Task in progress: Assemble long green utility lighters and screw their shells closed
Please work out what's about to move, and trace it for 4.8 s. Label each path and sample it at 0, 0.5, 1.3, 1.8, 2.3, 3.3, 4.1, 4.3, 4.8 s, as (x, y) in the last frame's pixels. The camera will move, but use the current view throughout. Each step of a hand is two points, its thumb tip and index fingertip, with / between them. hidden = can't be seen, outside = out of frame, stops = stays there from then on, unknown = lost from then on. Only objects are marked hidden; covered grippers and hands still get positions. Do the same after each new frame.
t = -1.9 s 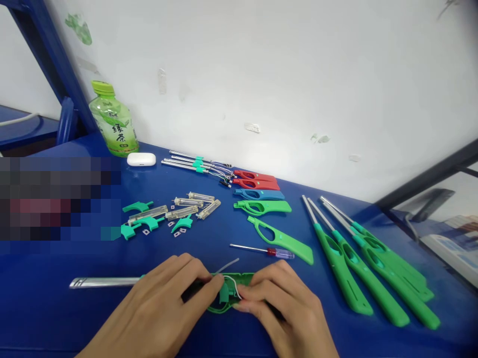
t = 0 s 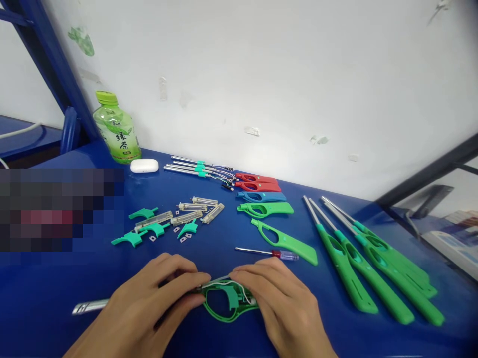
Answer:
clear lighter gas tank: (213, 213) (213, 213) (213, 213) (213, 213) (212, 221) (295, 211) (255, 234) (244, 240) (248, 237)
small metal valve lever clip: (183, 239) (183, 239) (183, 239) (183, 239) (183, 239) (180, 238) (212, 225) (220, 235) (226, 232)
left hand: (203, 291)/(211, 278) (187, 291)/(199, 293) (203, 283)/(223, 283) (204, 284)/(216, 290) (195, 285)/(214, 289) (171, 236)/(179, 236) (222, 221)/(210, 227) (235, 223)/(221, 227) (239, 227)/(229, 230)
right hand: (249, 279)/(228, 280) (254, 279)/(228, 280) (248, 296)/(225, 297) (255, 282)/(235, 276) (227, 217)/(214, 218) (285, 218)/(282, 217) (245, 237)/(242, 234) (236, 243)/(230, 242) (241, 239)/(234, 239)

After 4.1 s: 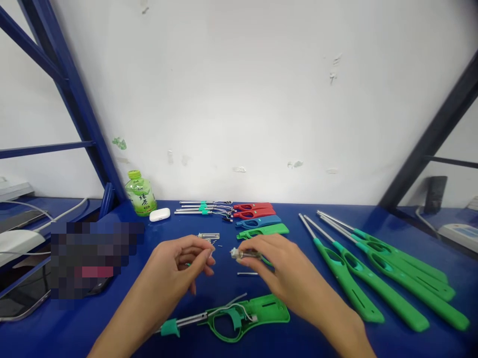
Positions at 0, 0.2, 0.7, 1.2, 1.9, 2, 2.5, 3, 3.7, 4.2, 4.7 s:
clear lighter gas tank: (245, 255) (235, 261) (236, 257) (233, 258) (231, 260) (231, 259) (228, 265) (234, 260) (267, 285) (262, 287) (260, 288)
small metal valve lever clip: (211, 253) (216, 258) (219, 255) (221, 257) (223, 257) (223, 258) (221, 263) (227, 259) hidden hidden hidden
left hand: (216, 247)/(212, 255) (222, 247)/(219, 253) (225, 248)/(223, 254) (223, 247)/(221, 250) (223, 244)/(216, 253) (224, 245)/(216, 259) (214, 253)/(201, 287) (220, 247)/(221, 252) (238, 294)/(241, 306) stops
right hand: (239, 259)/(236, 256) (231, 265)/(226, 264) (233, 260)/(229, 261) (231, 260)/(227, 261) (236, 258)/(222, 252) (239, 258)/(221, 248) (250, 262)/(222, 248) (242, 256)/(226, 251) (264, 288)/(258, 291) (260, 291)/(253, 295) (260, 293)/(254, 297)

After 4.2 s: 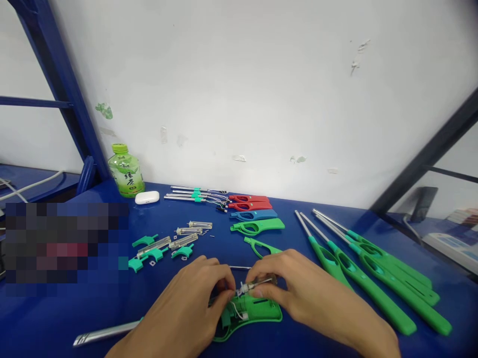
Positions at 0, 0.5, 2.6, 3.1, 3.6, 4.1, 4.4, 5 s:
open green lighter shell with metal nozzle: (224, 318) (225, 318) (214, 318) (214, 317) (216, 316) (221, 314) (221, 314) (216, 313)
clear lighter gas tank: (256, 285) (254, 286) (258, 291) (257, 293) (256, 298) (259, 293) (259, 295) (253, 299)
left hand: (227, 287)/(231, 302) (226, 286)/(228, 303) (190, 315)/(194, 300) (189, 310)/(190, 320) (178, 313)/(192, 322) (208, 301)/(216, 293) (207, 299)/(221, 304) (199, 296)/(219, 304)
right hand: (253, 288)/(244, 292) (252, 290)/(245, 294) (249, 296)/(242, 296) (251, 299)/(243, 300) (248, 305)/(244, 305) (250, 297)/(246, 307) (250, 298)/(247, 311) (246, 307)/(239, 311)

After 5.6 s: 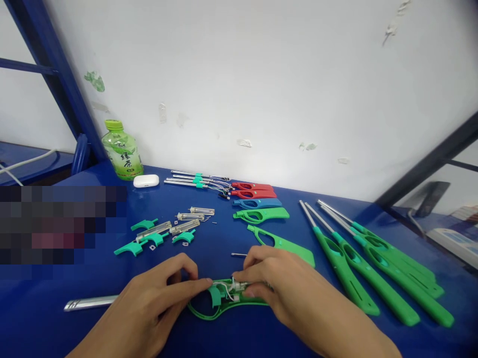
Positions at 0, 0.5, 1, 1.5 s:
left hand: (194, 280)/(221, 286) (193, 283)/(219, 280) (191, 281)/(219, 278) (185, 280)/(214, 285)
right hand: (247, 287)/(242, 304) (264, 288)/(228, 279) (274, 286)/(228, 275) (265, 286)/(229, 278)

